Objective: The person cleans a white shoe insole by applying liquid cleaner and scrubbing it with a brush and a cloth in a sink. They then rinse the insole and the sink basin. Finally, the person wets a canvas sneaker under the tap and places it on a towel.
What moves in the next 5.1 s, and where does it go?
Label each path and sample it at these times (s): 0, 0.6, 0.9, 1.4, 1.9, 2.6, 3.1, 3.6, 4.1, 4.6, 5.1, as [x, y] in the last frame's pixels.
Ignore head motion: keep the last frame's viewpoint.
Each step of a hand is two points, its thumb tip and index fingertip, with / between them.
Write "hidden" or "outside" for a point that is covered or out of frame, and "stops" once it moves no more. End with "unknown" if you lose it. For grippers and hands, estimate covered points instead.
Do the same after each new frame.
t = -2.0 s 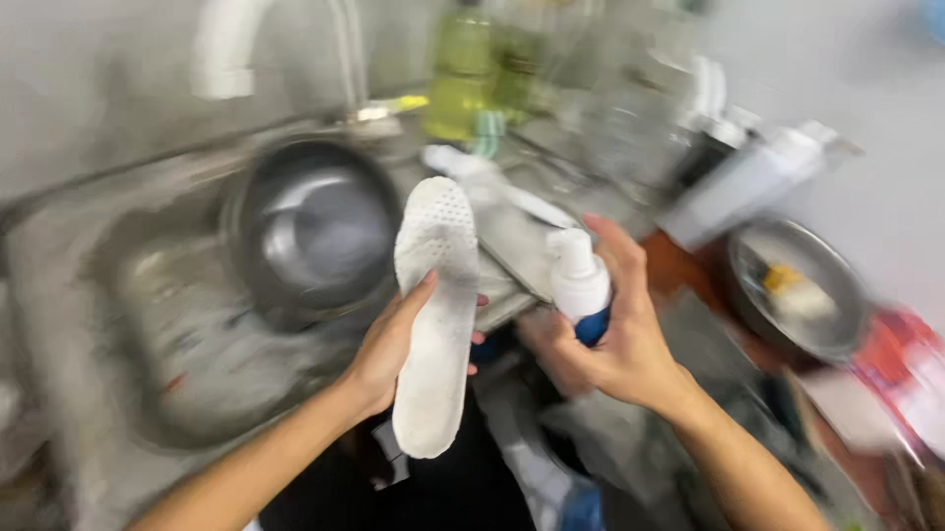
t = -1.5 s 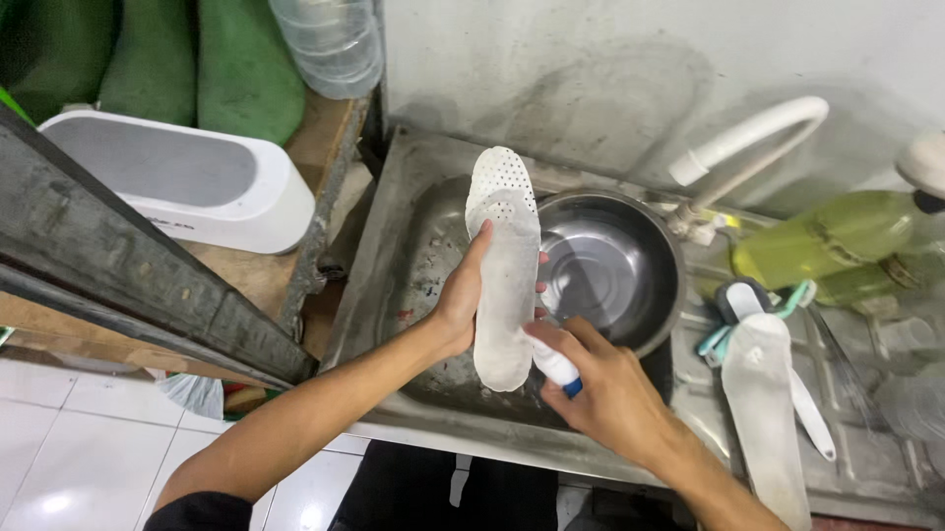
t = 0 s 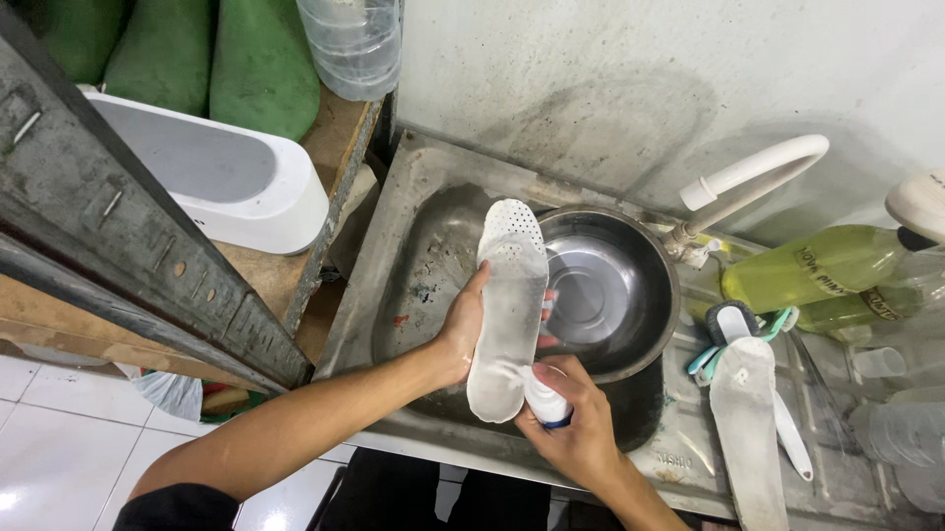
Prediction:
white perforated insole: [508, 310] [530, 338] [531, 353] [526, 342] [601, 446] outside [598, 432] [500, 270] [517, 275] [522, 292] [515, 299]
blue and white foam pump bottle: [545, 398] [585, 348] [621, 312] [717, 379] [870, 492] [840, 495] stops
wooden scrub brush with dark bristles: hidden hidden hidden hidden hidden outside [745, 473] [562, 312] [497, 319] [497, 329] [548, 286]
left hand: [489, 268]/[553, 295] [529, 286]/[574, 337] [544, 287]/[582, 353] [531, 274]/[572, 339] [628, 375]/[637, 450] outside [615, 366]/[640, 430] [484, 234]/[524, 255] [503, 254]/[556, 279] [506, 263]/[533, 282] [531, 260]/[564, 298]
right hand: [516, 408]/[540, 375] [567, 359]/[577, 322] [606, 333]/[611, 284] [679, 377]/[755, 335] [823, 461]/[883, 477] outside [766, 493]/[817, 482] [562, 333]/[557, 313] [512, 352]/[491, 347] [506, 341]/[476, 334] [560, 298]/[534, 289]

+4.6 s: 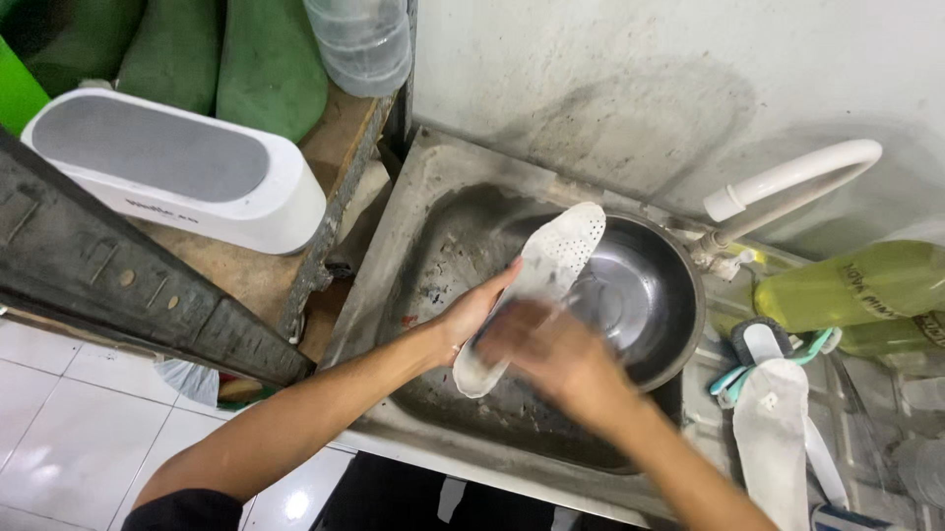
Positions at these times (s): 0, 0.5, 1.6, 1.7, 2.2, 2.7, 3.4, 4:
white perforated insole: [532, 295] [521, 303] [485, 349] [485, 348] [498, 313] [488, 352] [484, 350] [505, 274]
wooden scrub brush with dark bristles: [502, 333] [557, 293] [518, 316] [566, 264] [480, 355] [559, 278] [531, 336] [559, 273]
left hand: [516, 264]/[544, 285] [539, 263]/[575, 305] [524, 272]/[551, 299] [527, 273]/[555, 294] [506, 248]/[559, 284] [532, 271]/[569, 307] [519, 253]/[550, 273] [503, 245]/[543, 257]
right hand: [508, 348]/[475, 339] [566, 307]/[537, 297] [520, 348]/[497, 331] [581, 282]/[564, 262] [498, 390]/[462, 387] [552, 324]/[526, 306] [533, 367]/[514, 349] [578, 295]/[556, 279]

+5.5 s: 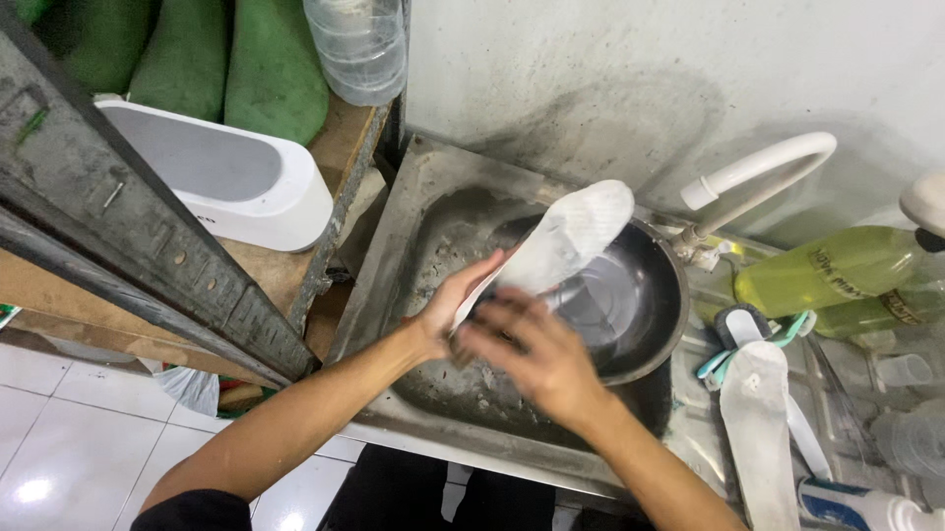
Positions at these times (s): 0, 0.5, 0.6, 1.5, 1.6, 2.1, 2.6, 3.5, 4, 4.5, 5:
white perforated insole: [543, 260] [533, 263] [542, 251] [511, 298] [504, 309] [505, 299] [511, 289] [499, 286] [561, 360] [683, 483] [686, 353]
wooden scrub brush with dark bristles: [472, 333] [543, 263] [492, 321] [524, 301] [524, 296] [568, 265] [512, 301] [721, 404] [696, 412] [696, 421] [696, 421]
dark gray cloth: hidden hidden hidden hidden hidden hidden hidden hidden outside outside [667, 527]
left hand: [506, 263]/[530, 252] [511, 271]/[532, 241] [512, 275]/[530, 240] [526, 273]/[543, 264] [516, 270]/[549, 277] [507, 267]/[523, 255] [539, 261]/[519, 273] [513, 267]/[516, 244] [573, 345]/[584, 327] [709, 476]/[717, 455] [648, 372]/[654, 348]
right hand: [492, 353]/[461, 337] [573, 279]/[549, 260] [509, 341]/[480, 333] [523, 318]/[503, 305] [553, 289]/[535, 274] [587, 293]/[582, 271] [501, 330]/[494, 306] [719, 441]/[745, 410] [712, 485]/[720, 450] outside outside/[619, 503]

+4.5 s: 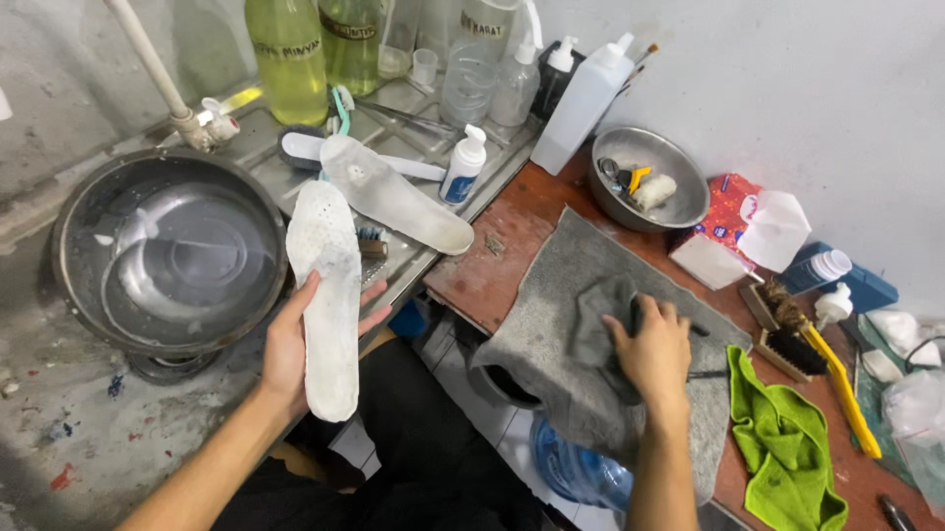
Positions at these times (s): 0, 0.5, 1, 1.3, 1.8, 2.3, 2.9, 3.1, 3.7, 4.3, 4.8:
white perforated insole: [328, 299] [227, 227] outside [157, 417] [105, 398] [116, 439] [121, 452] [128, 452] [34, 412] outside outside
dark gray cloth: [610, 332] [249, 367] outside outside outside outside outside outside outside outside [132, 312]
left hand: [320, 279]/[330, 256] [183, 279]/[199, 250] outside [16, 426]/outside [36, 439]/[3, 389] [68, 478]/outside outside/[39, 446] outside/[53, 445] outside outside outside
right hand: [605, 326]/[639, 307] [267, 436]/[255, 383] outside outside outside outside outside outside outside outside [248, 326]/[235, 305]

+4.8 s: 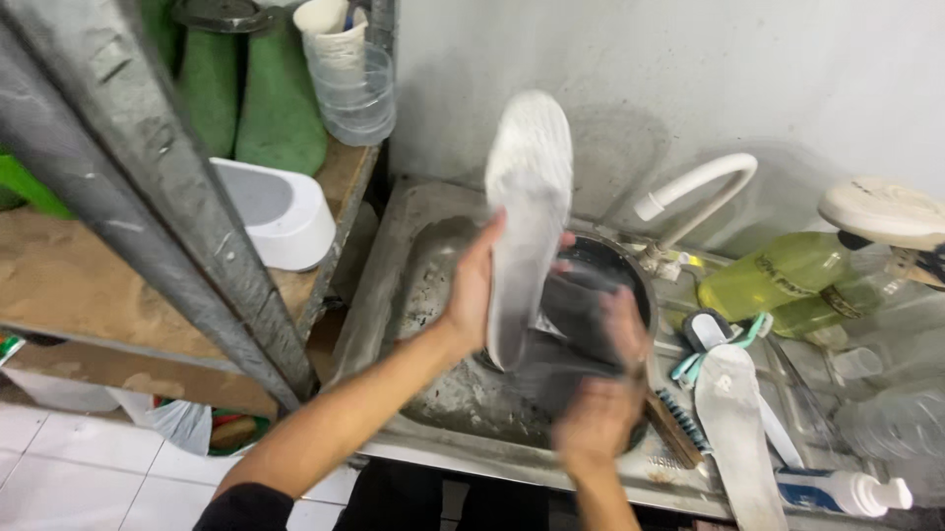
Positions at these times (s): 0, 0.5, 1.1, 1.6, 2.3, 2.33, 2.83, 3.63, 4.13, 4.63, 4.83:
white perforated insole: [524, 229] [538, 348] [665, 442] [828, 396] [804, 396] stops
grayish white insole: [738, 440] [738, 440] [738, 440] [738, 440] [786, 427] [791, 429] [585, 344] [507, 276] [524, 296] [542, 325] [541, 330]
blue and white foam pump bottle: [839, 493] [839, 493] [839, 493] [839, 493] [839, 493] [839, 493] [856, 495] [544, 360] [551, 349] [614, 308] [634, 290]
dark gray cloth: [573, 347] [622, 276] outside outside outside stops
left hand: [505, 219]/[561, 220] [562, 388]/[572, 336] [671, 444]/[692, 448] [845, 388]/[787, 340] [704, 378]/[695, 372] [711, 383]/[694, 378] [598, 305]/[604, 328] [473, 251]/[533, 269] [493, 261]/[549, 287] [522, 280]/[559, 307] [529, 287]/[564, 312]
right hand: [583, 408]/[594, 390] [655, 258]/[675, 220] outside outside [804, 530]/[801, 524] [791, 527]/[790, 519] [817, 482]/[917, 499] [531, 380]/[524, 331] [534, 363]/[534, 321] [599, 321]/[602, 273] [616, 306]/[627, 261]

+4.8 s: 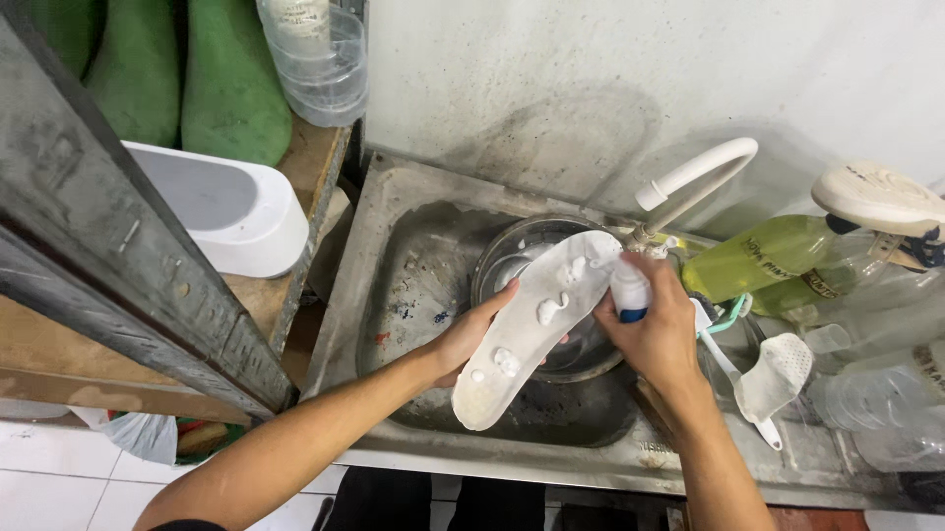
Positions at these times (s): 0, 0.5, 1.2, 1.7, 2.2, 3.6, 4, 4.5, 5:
grayish white insole: [532, 327] [534, 325] [515, 296] [489, 267] [454, 228] [511, 266] [509, 286] [520, 286] [485, 327]
blue and white foam pump bottle: [631, 288] [592, 335] [787, 445] stops
wooden scrub brush with dark bristles: [656, 406] [656, 406] [656, 406] [655, 403] [509, 311] [463, 336] [527, 262] [479, 339] [542, 258]
left hand: [524, 289]/[559, 313] [522, 286]/[555, 305] [502, 271]/[536, 282] [468, 245]/[511, 253] [425, 215]/[470, 222] [504, 250]/[536, 276] [504, 252]/[537, 278] [509, 267]/[543, 290] [514, 264]/[530, 274]
right hand: [612, 304]/[626, 259] [579, 350]/[576, 310] [754, 435]/[817, 439] [649, 426]/[666, 396] [514, 326]/[516, 305] [503, 349]/[465, 339] [543, 306]/[510, 287] [525, 344]/[495, 332] [558, 298]/[532, 277]

